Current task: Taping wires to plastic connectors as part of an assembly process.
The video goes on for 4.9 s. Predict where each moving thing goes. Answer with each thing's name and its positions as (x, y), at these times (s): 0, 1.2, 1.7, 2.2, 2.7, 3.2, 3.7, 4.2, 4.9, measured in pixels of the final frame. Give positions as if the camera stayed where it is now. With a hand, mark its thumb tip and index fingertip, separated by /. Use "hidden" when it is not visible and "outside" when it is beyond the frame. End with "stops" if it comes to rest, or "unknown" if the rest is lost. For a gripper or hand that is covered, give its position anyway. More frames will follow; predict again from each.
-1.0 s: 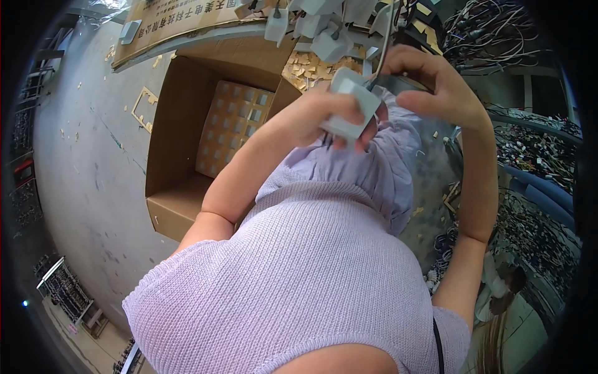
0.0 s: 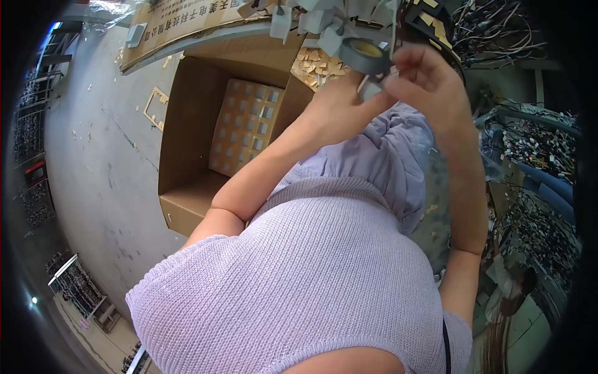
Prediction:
roll of dark tape: (364, 56) (374, 75) (378, 110) (395, 107) (410, 104) (425, 101) (440, 84) (427, 90) (415, 89)
white plastic connector with wire: (369, 89) (358, 119) (316, 142) (294, 144) (252, 105) hidden hidden hidden hidden
white plastic connector with wire: hidden hidden hidden hidden hidden (373, 84) (283, 58) (256, 90) (338, 82)
left hand: (389, 101)/(379, 81) (366, 83)/(379, 92) (342, 108)/(348, 125) (318, 153)/(319, 159) (227, 97)/(243, 110) (313, 69)/(294, 18) (312, 73)/(287, 32) (194, 53)/(291, 51) (357, 105)/(361, 64)
right hand: (391, 79)/(392, 56) (388, 94)/(381, 75) (361, 123)/(355, 100) (341, 148)/(342, 149) (372, 39)/(374, 47) (415, 81)/(418, 95) (459, 61)/(437, 58) (444, 67)/(433, 75) (407, 101)/(411, 64)

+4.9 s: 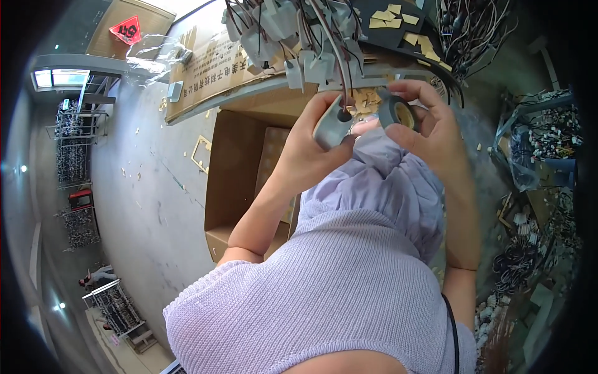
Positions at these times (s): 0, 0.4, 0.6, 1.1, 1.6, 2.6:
roll of dark tape: (398, 114) (372, 124) (392, 138) (451, 210) (427, 85) (286, 114)
white plastic connector with wire: (333, 125) (315, 137) (297, 140) (290, 140) (420, 131) (244, 147)
left hand: (352, 141)/(349, 104) (337, 148)/(330, 110) (326, 152)/(318, 112) (317, 153)/(307, 114) (473, 193)/(480, 151) (244, 170)/(257, 124)
right hand: (390, 128)/(393, 91) (370, 143)/(366, 104) (395, 162)/(392, 119) (479, 242)/(518, 225) (409, 84)/(416, 66) (312, 20)/(310, 7)

